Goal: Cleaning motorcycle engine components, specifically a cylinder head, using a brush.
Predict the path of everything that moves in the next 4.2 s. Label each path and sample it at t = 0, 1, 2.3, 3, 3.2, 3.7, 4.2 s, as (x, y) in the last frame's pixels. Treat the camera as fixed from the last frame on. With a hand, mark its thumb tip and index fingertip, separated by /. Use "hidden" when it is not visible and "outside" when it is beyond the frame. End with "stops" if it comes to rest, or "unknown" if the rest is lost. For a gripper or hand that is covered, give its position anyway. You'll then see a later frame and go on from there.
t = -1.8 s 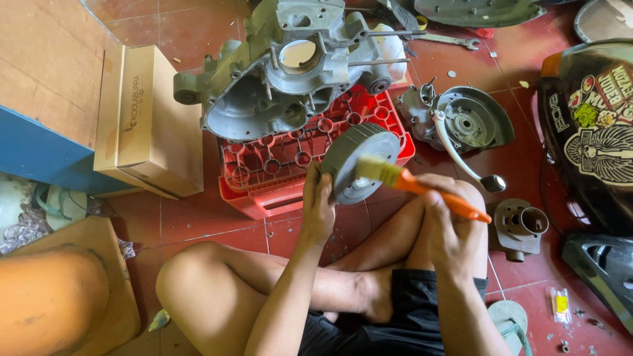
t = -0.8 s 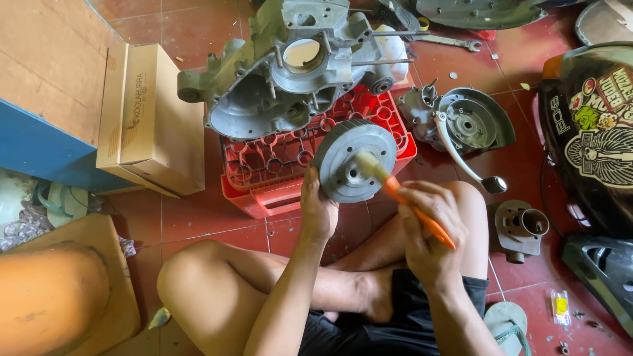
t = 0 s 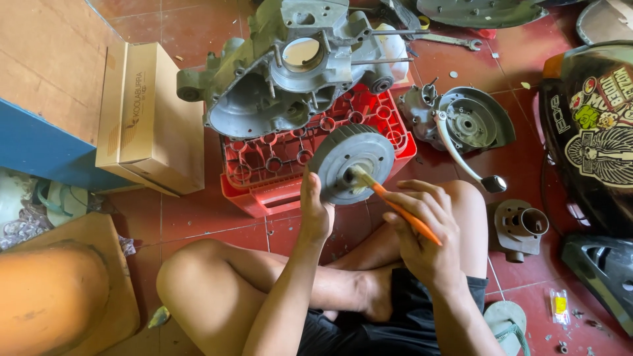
gray finned cylinder head: (350, 164) (350, 167) (331, 163) (348, 184) (357, 198) (343, 175) (333, 164)
orange-handled paintbrush: (394, 203) (426, 201) (427, 195) (397, 225) (411, 223) (414, 217) (428, 212)
left hand: (315, 173)/(322, 147) (311, 173)/(321, 148) (285, 158)/(318, 153) (295, 181)/(314, 154) (311, 170)/(328, 158) (334, 175)/(333, 156) (331, 170)/(322, 156)
right hand: (384, 212)/(383, 193) (420, 212)/(421, 197) (445, 193)/(436, 190) (380, 222)/(386, 176) (368, 227)/(394, 180) (402, 196)/(380, 177) (414, 220)/(415, 203)

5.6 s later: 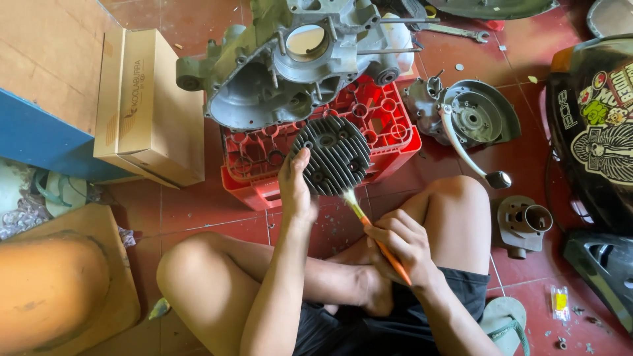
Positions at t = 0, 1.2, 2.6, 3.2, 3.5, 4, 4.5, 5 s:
gray finned cylinder head: (331, 156) (334, 160) (333, 157) (336, 162) (336, 164) (339, 164) (349, 169) (353, 176)
orange-handled paintbrush: (376, 236) (372, 245) (377, 244) (380, 246) (382, 240) (407, 242) (417, 235) (423, 223)
left hand: (307, 152)/(308, 142) (311, 160)/(318, 159) (299, 154)/(313, 145) (298, 155)/(315, 149) (296, 157)/(311, 151) (300, 158)/(312, 151) (328, 174)/(334, 163) (344, 179)/(343, 168)
right hand: (367, 235)/(363, 233) (365, 251)/(362, 240) (369, 251)/(364, 237) (373, 251)/(365, 239) (372, 248)/(372, 238) (398, 245)/(400, 235) (407, 238)/(408, 227) (409, 217)/(405, 213)

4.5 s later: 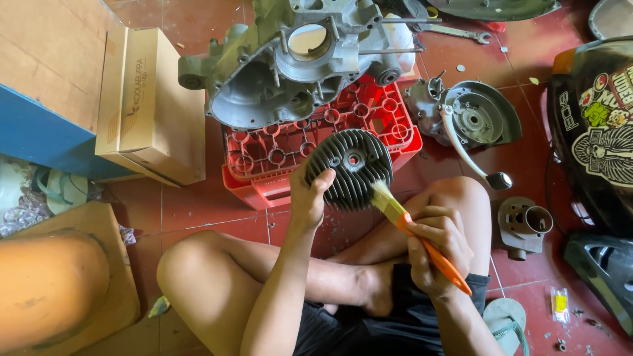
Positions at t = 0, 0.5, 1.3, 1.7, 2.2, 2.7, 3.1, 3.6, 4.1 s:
gray finned cylinder head: (350, 169) (355, 175) (359, 187) (361, 188) (362, 189) stops
orange-handled paintbrush: (418, 235) (424, 223) (439, 199) (450, 182) (426, 198) (425, 188) (424, 193) (432, 215) (412, 200)
left hand: (329, 174)/(335, 162) (345, 178)/(344, 168) (366, 198)/(355, 172) (367, 199)/(356, 176) (365, 198)/(355, 178) (368, 197)/(359, 178) (371, 199)/(359, 183) (368, 197)/(355, 183) (372, 201)/(361, 175)
right hand: (408, 238)/(409, 227) (410, 217)/(407, 212) (425, 195)/(425, 192) (441, 183)/(441, 178) (408, 193)/(408, 189) (414, 188)/(412, 180) (416, 192)/(412, 189) (414, 206)/(411, 204) (402, 197)/(398, 196)

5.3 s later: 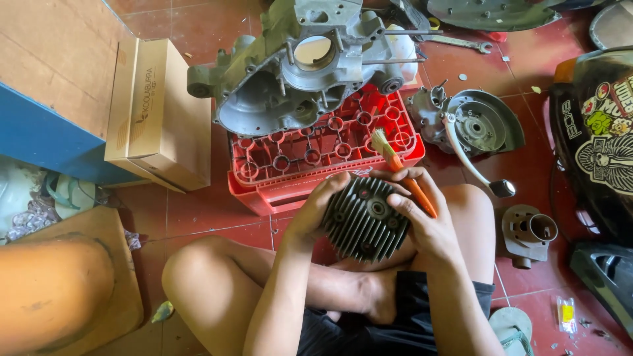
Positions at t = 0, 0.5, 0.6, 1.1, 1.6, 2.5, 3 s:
gray finned cylinder head: (367, 218) (372, 172) (357, 171) (326, 157) (333, 163) stops
orange-handled paintbrush: (404, 173) (442, 175) (429, 167) (429, 181) (399, 193) (411, 184) (409, 190)
left hand: (347, 176)/(357, 181) (347, 177)/(342, 154) (348, 179)/(330, 152) (320, 163)/(300, 140) (326, 167)/(312, 145) stops
right hand: (388, 196)/(395, 174) (405, 171)/(434, 172) (389, 180)/(422, 166) (426, 181)/(434, 169) (391, 196)/(392, 189) (406, 192)/(404, 186) (400, 194)/(398, 184)

